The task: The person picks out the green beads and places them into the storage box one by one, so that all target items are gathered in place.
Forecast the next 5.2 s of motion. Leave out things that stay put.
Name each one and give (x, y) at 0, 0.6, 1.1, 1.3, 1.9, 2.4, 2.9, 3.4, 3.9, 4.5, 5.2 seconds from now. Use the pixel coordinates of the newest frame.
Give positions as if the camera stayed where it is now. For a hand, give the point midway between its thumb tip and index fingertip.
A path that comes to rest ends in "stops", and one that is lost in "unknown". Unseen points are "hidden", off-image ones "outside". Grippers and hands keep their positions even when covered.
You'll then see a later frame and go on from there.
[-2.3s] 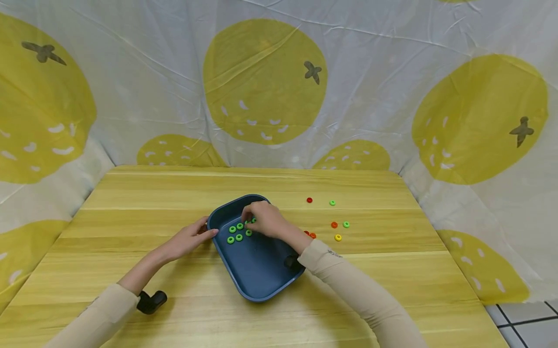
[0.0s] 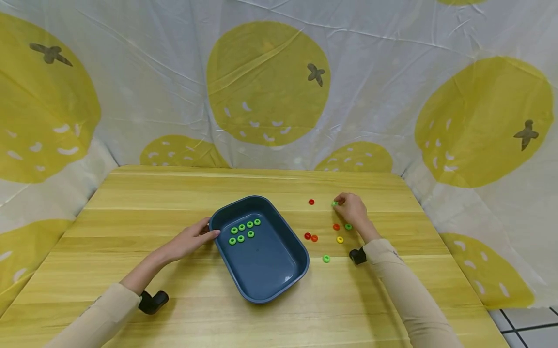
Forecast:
green ring bead: (335, 203) (312, 190) (264, 188) (248, 196) (227, 231) (227, 236) stops
right hand: (329, 204) (306, 191) (258, 191) (241, 197) (221, 232) (220, 232) (224, 217) (239, 209) (261, 202) (295, 203) (338, 217)

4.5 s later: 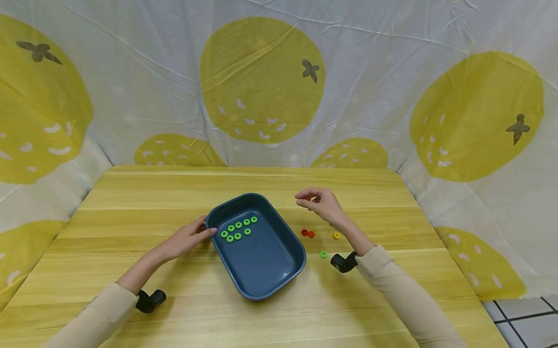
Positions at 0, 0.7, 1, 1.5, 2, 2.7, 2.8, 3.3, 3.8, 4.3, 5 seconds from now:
green ring bead: (344, 222) (344, 222) (344, 222) (344, 219) (332, 206) (297, 192) (289, 190) (258, 194) (248, 215) (254, 229) (255, 228)
right hand: (291, 201) (334, 214) (338, 221) (338, 221) (327, 207) (290, 193) (283, 191) (251, 195) (241, 216) (246, 226) (233, 215)

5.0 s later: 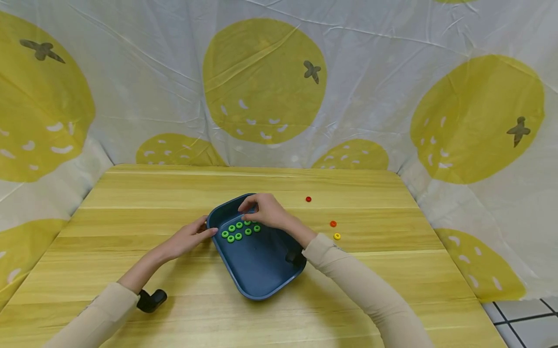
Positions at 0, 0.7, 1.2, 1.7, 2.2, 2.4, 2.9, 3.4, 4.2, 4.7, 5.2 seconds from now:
green ring bead: (324, 255) (324, 255) (324, 255) (324, 255) (324, 254) (323, 252) (307, 227) (265, 219) (231, 245) (234, 249) (234, 249)
right hand: (235, 215) (267, 204) (297, 216) (314, 240) (316, 257) (316, 256) (299, 231) (257, 222) (223, 248) (224, 252) (223, 245)

